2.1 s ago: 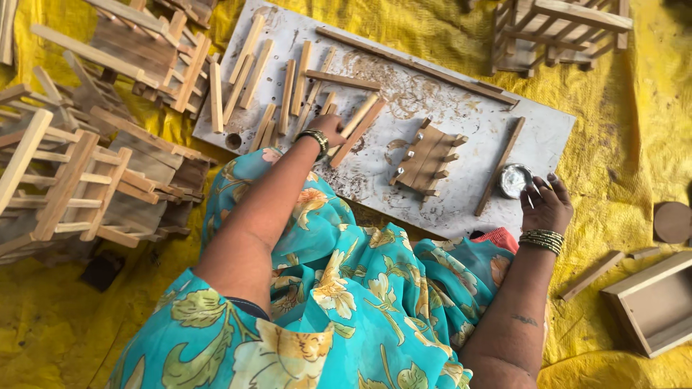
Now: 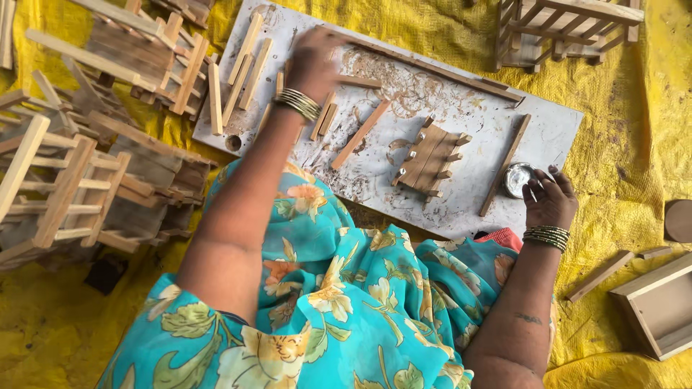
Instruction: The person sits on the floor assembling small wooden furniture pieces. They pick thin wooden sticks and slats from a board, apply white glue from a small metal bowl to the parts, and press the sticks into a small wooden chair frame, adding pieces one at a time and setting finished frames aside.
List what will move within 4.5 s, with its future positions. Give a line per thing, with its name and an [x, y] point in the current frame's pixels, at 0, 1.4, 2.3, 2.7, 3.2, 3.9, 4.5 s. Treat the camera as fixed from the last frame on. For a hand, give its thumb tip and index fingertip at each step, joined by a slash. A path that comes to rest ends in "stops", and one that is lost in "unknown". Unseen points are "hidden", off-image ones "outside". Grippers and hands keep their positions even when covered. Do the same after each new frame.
pale wooden stick: hidden [278, 109] [269, 78] [271, 78] [284, 90] stops
left hand: [333, 63]/[347, 40] [286, 131]/[268, 115] [269, 99]/[263, 98] [272, 97]/[266, 95] [237, 91]/[234, 95] [234, 111]/[225, 106] [207, 109]/[205, 110]

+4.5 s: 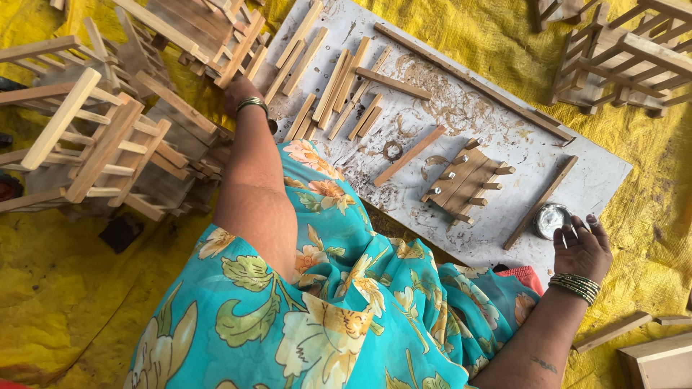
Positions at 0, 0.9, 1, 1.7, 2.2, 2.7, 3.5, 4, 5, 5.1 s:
pale wooden stick: [249, 76] [379, 98] [387, 116] [402, 146] [398, 134] [394, 121] [395, 125] [395, 125] [407, 106] [412, 110]
reddish-brown wooden stick: [410, 156] [410, 156] [410, 156] [410, 156] [410, 156] [410, 156] [420, 156] [417, 63] [402, 65] [402, 65]
tan-brown wooden stick: [393, 83] [393, 83] [393, 83] [393, 83] [393, 83] [393, 83] [393, 83] [393, 83] [404, 94] [411, 96]
left hand: [245, 87]/[242, 87] [373, 108]/[371, 108] [378, 122]/[376, 119] [396, 158]/[391, 144] [396, 151]/[393, 132] [391, 139]/[385, 119] [406, 169]/[405, 156] [404, 52]/[407, 43] [402, 123]/[415, 82] [410, 114]/[421, 77]

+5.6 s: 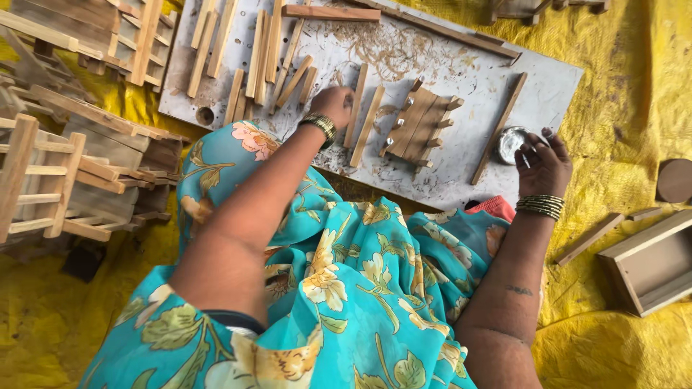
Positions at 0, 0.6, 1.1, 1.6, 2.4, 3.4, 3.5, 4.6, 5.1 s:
pale wooden stick: [367, 126] [368, 127] [368, 125] [368, 120] [368, 117] [345, 90] stops
tan-brown wooden stick: [356, 105] [361, 116] [360, 121] [361, 116] [361, 114] [338, 87] [337, 86] [335, 80] [328, 92]
left hand: [353, 108]/[355, 96] [358, 127]/[355, 100] [362, 130]/[357, 108] [371, 140]/[357, 110] [368, 138]/[354, 111] [335, 94]/[329, 86] [333, 94]/[328, 86] [332, 97]/[338, 79] [333, 105]/[335, 90]
right hand: [540, 144]/[547, 132] [537, 145]/[544, 133] [534, 142]/[542, 129] [534, 141]/[541, 129] [531, 143]/[536, 130] [530, 140]/[537, 128] [531, 140]/[537, 128] [517, 150]/[526, 134] [494, 150]/[501, 130]

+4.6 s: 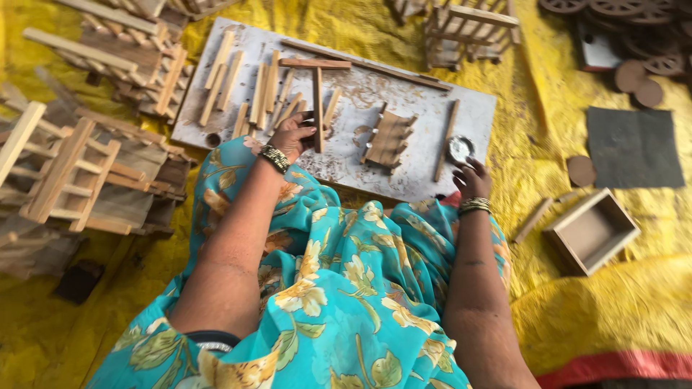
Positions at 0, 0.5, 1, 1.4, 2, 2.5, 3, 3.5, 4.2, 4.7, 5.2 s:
tan-brown wooden stick: [319, 109] [315, 117] [332, 106] [359, 108] [357, 123] stops
left hand: [317, 125]/[320, 112] [318, 129]/[319, 118] [333, 119]/[333, 111] [355, 124]/[350, 114] [352, 139]/[348, 128] stops
right hand: [464, 160]/[468, 148] [447, 159]/[449, 143] [442, 156]/[444, 143] [440, 144]/[439, 132] [436, 144]/[436, 132] stops

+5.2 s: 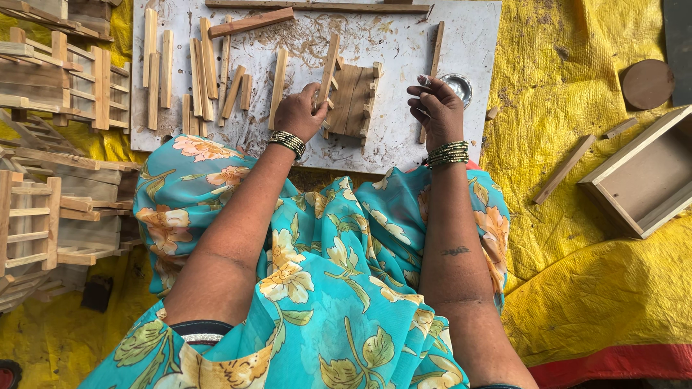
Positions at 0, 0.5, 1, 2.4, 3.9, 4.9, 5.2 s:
left hand: [328, 102]/[320, 83] [329, 102]/[321, 86] [331, 101]/[323, 87] [331, 100]/[321, 84] [278, 82]/[278, 67] [269, 93]/[275, 99] [275, 98]/[280, 103]
right hand: [421, 91]/[418, 74] [423, 90]/[419, 73] [424, 90]/[421, 74] [421, 91]/[418, 73] [447, 109]/[455, 87] [495, 118]/[504, 87] [468, 115]/[481, 88]

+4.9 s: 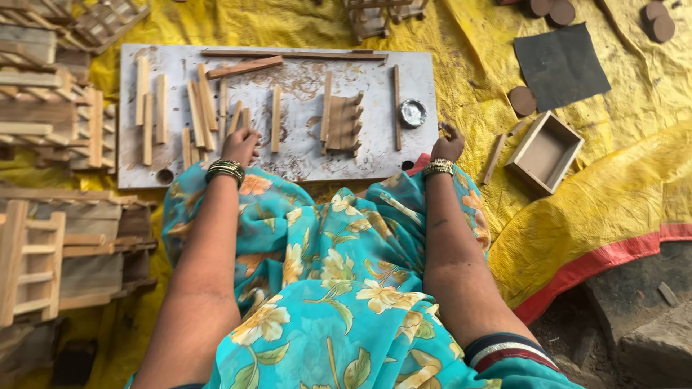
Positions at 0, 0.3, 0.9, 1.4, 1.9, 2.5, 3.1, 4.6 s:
left hand: [264, 124]/[267, 130] [266, 130]/[267, 135] [266, 139]/[270, 144] [269, 137]/[271, 143] [273, 136]/[276, 142] [276, 142]/[275, 149] stops
right hand: [443, 129]/[444, 108] [419, 132]/[425, 112] [401, 130]/[411, 112] [425, 122]/[427, 102] [386, 126]/[375, 94] [383, 124]/[361, 92] [384, 120]/[366, 103] [382, 124]/[360, 88]

